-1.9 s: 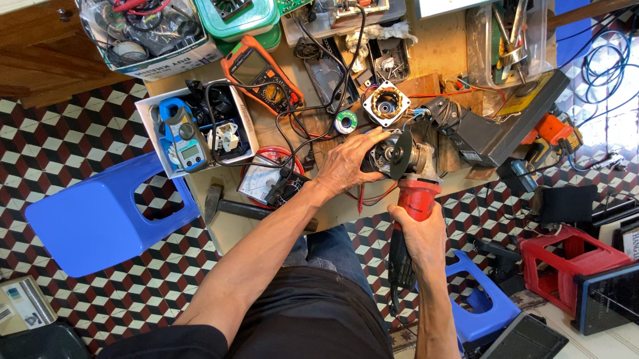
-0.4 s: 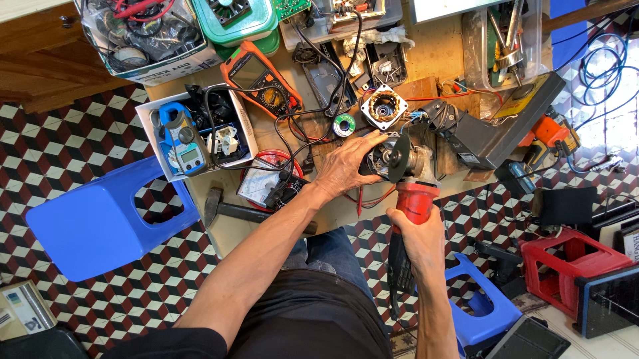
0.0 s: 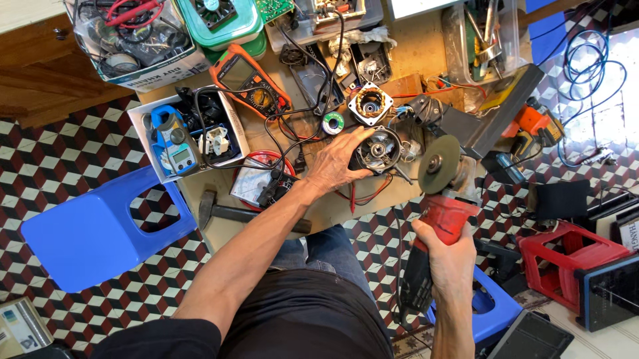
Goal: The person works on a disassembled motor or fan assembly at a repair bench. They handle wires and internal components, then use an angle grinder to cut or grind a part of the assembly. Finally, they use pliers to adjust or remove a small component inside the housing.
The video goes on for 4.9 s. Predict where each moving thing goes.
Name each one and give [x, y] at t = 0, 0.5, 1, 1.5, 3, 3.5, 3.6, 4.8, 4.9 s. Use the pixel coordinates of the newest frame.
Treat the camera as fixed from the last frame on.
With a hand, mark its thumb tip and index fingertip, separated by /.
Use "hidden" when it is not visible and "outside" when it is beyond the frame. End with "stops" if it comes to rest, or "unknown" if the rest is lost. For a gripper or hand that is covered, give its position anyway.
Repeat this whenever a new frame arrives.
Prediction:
red and black angle grinder: [442, 221] [470, 199] [444, 124] [418, 125] [405, 126] [407, 125] [406, 126] [400, 124] [399, 124]
round metal motor housing: [378, 150] [374, 141] [352, 134] [344, 133] [343, 137] stops
left hand: [368, 177]/[371, 130] [381, 169]/[348, 133] [372, 140]/[324, 130] [357, 150]/[324, 113] [361, 154]/[322, 134] stops
right hand: [418, 224]/[436, 216] [443, 210]/[460, 192] [433, 145]/[434, 122] [416, 149]/[417, 127] [403, 152]/[402, 127] [405, 149]/[404, 125] [403, 150]/[402, 126] stops

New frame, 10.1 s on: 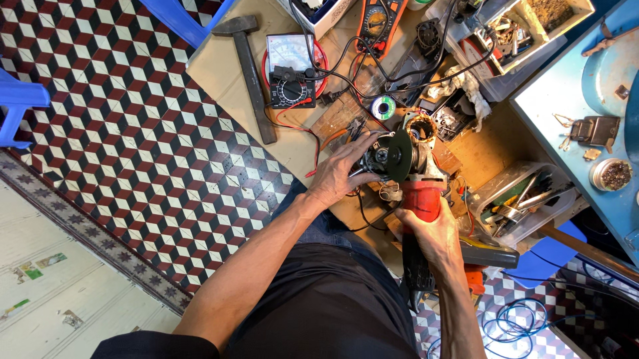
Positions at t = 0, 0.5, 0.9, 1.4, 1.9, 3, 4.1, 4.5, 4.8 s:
red and black angle grinder: [421, 202] [424, 204] [424, 203] [419, 203] [418, 202] [416, 202] [415, 202] [423, 207] [453, 234]
right hand: [400, 212]/[417, 200] [401, 211]/[421, 198] [403, 213]/[424, 198] [398, 213]/[421, 199] [398, 213]/[419, 198] [396, 214]/[416, 202] [395, 213]/[414, 200] [402, 215]/[423, 203] [430, 235]/[446, 223]

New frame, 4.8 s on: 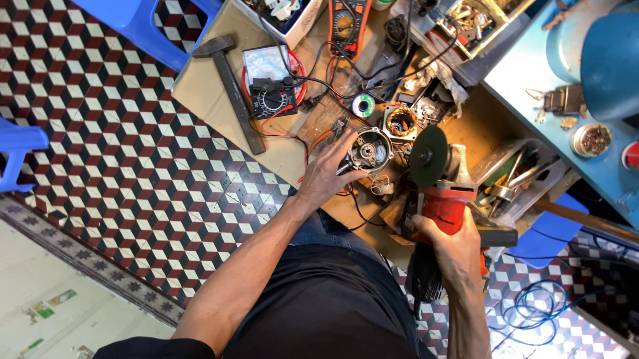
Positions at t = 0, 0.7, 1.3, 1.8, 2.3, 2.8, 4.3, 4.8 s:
red and black angle grinder: [442, 215] [501, 342] outside outside outside outside [622, 260] [618, 254]
round metal motor housing: [368, 151] [374, 158] [378, 166] stops
left hand: [363, 176]/[354, 131] [371, 185]/[359, 141] outside outside outside outside [489, 331]/[476, 294] [492, 324]/[473, 285]
right hand: [419, 219]/[435, 206] [460, 303]/[468, 295] outside outside outside outside [552, 236]/[570, 238] [541, 229]/[577, 223]

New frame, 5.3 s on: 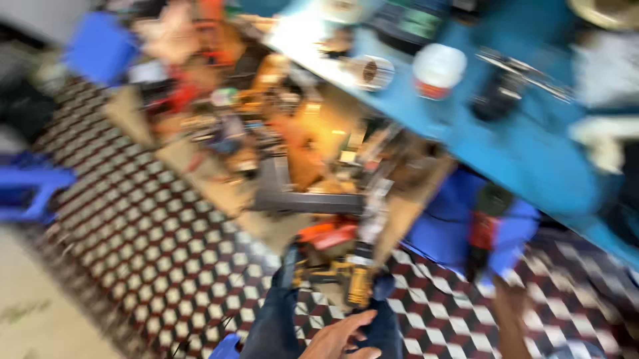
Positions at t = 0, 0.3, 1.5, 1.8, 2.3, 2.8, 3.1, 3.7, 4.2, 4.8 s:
round metal motor housing: [229, 127] [229, 127] [229, 127] [223, 148] [232, 152] [225, 153] [223, 155] [219, 159] [216, 163] [219, 158]
left hand: [373, 348]/[368, 308] [282, 311]/[291, 284] [196, 163]/[202, 138] [224, 171]/[229, 118] [233, 181]/[255, 129] [228, 183]/[248, 131] [222, 184]/[244, 137] [217, 186]/[240, 140] [214, 184]/[238, 138] [220, 181]/[245, 135]
right hand: [481, 265]/[531, 258] [397, 290]/[437, 287] [245, 241]/[268, 233] [238, 262]/[264, 263] [227, 234]/[251, 239] [281, 206]/[303, 211] [369, 224]/[387, 229] [317, 308]/[335, 308] [247, 306]/[261, 304] [248, 269]/[260, 271]

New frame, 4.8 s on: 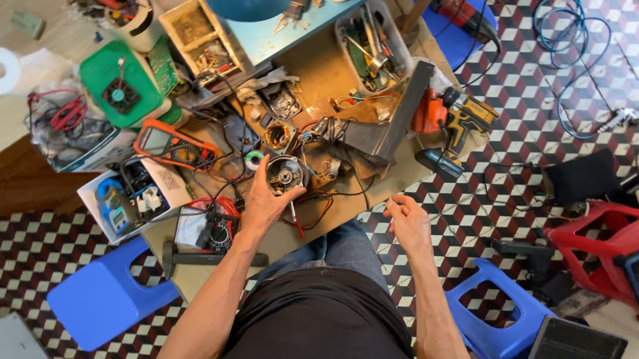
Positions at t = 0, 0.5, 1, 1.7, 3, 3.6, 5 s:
yellow-handled pliers: hidden [391, 178] [394, 179] [387, 195] [315, 189] stops
right hand: [390, 203]/[391, 199] [383, 175]/[387, 172] [388, 186]/[394, 180] [384, 184]/[389, 187] [310, 193]/[312, 205] [319, 193]/[320, 206] [318, 190]/[321, 205]

